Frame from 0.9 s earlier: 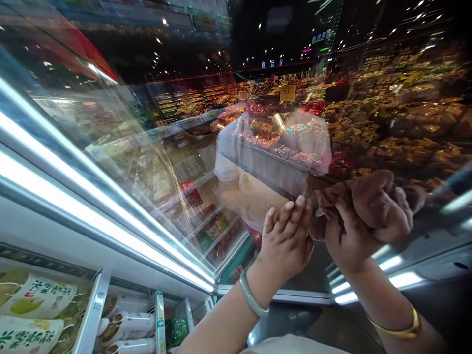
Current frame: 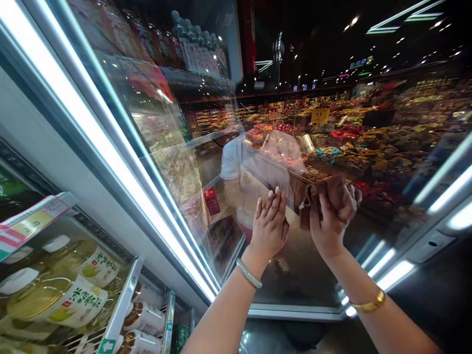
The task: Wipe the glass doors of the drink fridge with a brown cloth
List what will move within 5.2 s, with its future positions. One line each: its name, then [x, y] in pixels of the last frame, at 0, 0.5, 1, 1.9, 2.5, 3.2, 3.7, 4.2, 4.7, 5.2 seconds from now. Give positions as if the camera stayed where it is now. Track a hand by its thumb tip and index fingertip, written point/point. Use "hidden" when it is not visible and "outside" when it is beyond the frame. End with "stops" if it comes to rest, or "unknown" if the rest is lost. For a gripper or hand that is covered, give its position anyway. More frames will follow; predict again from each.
brown cloth: [333, 198] [297, 192] [276, 196] [237, 212] [230, 215] [228, 231] [227, 242] [227, 247] [235, 250] [249, 252]
left hand: [281, 220]/[284, 196] [263, 219]/[263, 197] [252, 228]/[251, 203] [256, 226]/[237, 210] [239, 224]/[236, 210] [233, 243]/[228, 229] [230, 251]/[232, 238] [230, 258]/[232, 242] [239, 263]/[240, 248] [253, 264]/[254, 248]
right hand: [310, 208]/[314, 194] [278, 206]/[275, 195] [261, 209]/[254, 200] [261, 223]/[248, 214] [250, 227]/[244, 210] [247, 241]/[240, 225] [245, 242]/[237, 229] [246, 252]/[234, 239] [259, 256]/[249, 243] [281, 256]/[271, 242]

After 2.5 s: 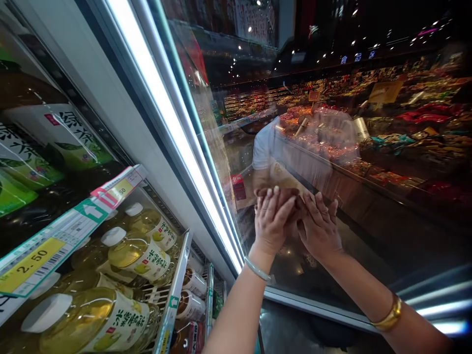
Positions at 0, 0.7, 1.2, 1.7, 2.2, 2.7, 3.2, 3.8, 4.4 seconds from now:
brown cloth: [279, 202] [272, 218] [268, 229] [266, 233] [274, 237] [290, 242] [302, 244] [323, 251] [378, 263]
left hand: [287, 213]/[289, 197] [276, 231]/[274, 216] [269, 238]/[275, 225] [268, 244]/[274, 229] [277, 251]/[281, 236] [292, 255]/[299, 240] [299, 259]/[310, 242] [325, 265]/[333, 247] [372, 277]/[382, 258]
right hand: [299, 217]/[298, 199] [291, 231]/[288, 214] [289, 232]/[284, 217] [287, 242]/[276, 227] [302, 249]/[295, 234] [330, 254]/[322, 237] [347, 257]/[342, 240] [363, 261]/[367, 245] [386, 267]/[401, 253]

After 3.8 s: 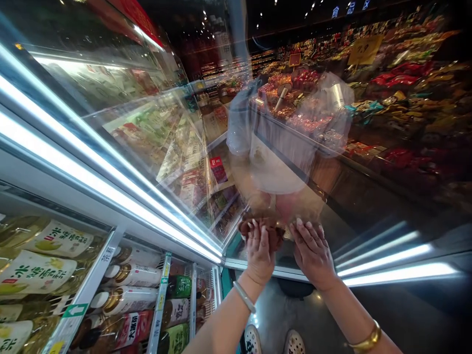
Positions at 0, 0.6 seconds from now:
brown cloth: [262, 234] [308, 241]
left hand: [266, 246]/[266, 231] [306, 252]/[310, 237]
right hand: [297, 240]/[294, 227] [317, 243]/[324, 231]

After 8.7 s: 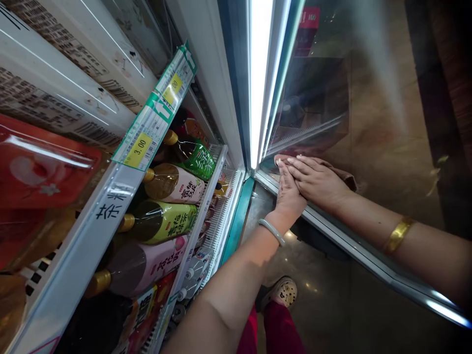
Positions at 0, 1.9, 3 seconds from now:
brown cloth: [317, 171] [301, 173] [323, 197]
left hand: [303, 189]/[283, 161] [292, 185]/[298, 175] [311, 204]/[316, 193]
right hand: [300, 181]/[283, 175] [298, 193]/[293, 184] [317, 205]/[315, 199]

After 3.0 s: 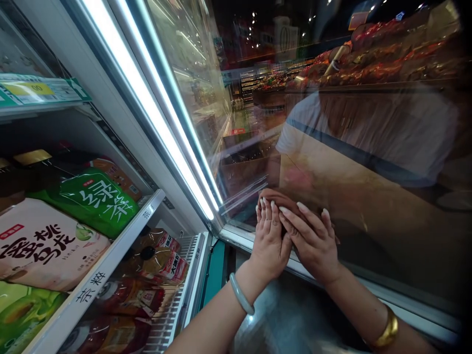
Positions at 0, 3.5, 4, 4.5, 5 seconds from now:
brown cloth: [291, 209] outside outside outside outside
left hand: [290, 232]/[276, 204] [373, 258]/[400, 226] [373, 258]/[404, 226] [371, 256]/[410, 228] [370, 260]/[408, 232]
right hand: [295, 228]/[282, 214] outside outside outside outside

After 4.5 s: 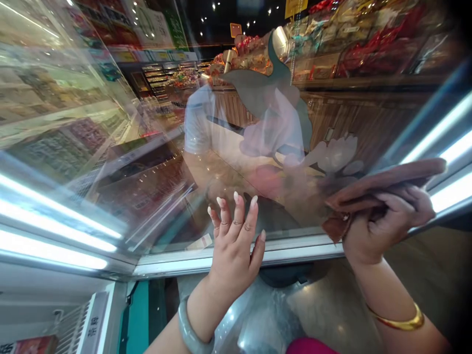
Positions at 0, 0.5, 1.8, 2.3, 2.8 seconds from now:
brown cloth: [383, 189] [345, 216] [281, 217] [261, 221] [241, 226]
left hand: [254, 231]/[255, 203] [256, 234]/[257, 206] [248, 240]/[248, 218] [225, 250]/[220, 229] [204, 248]/[195, 226]
right hand: [369, 205]/[373, 194] [327, 230]/[329, 222] [266, 235]/[262, 230] unknown

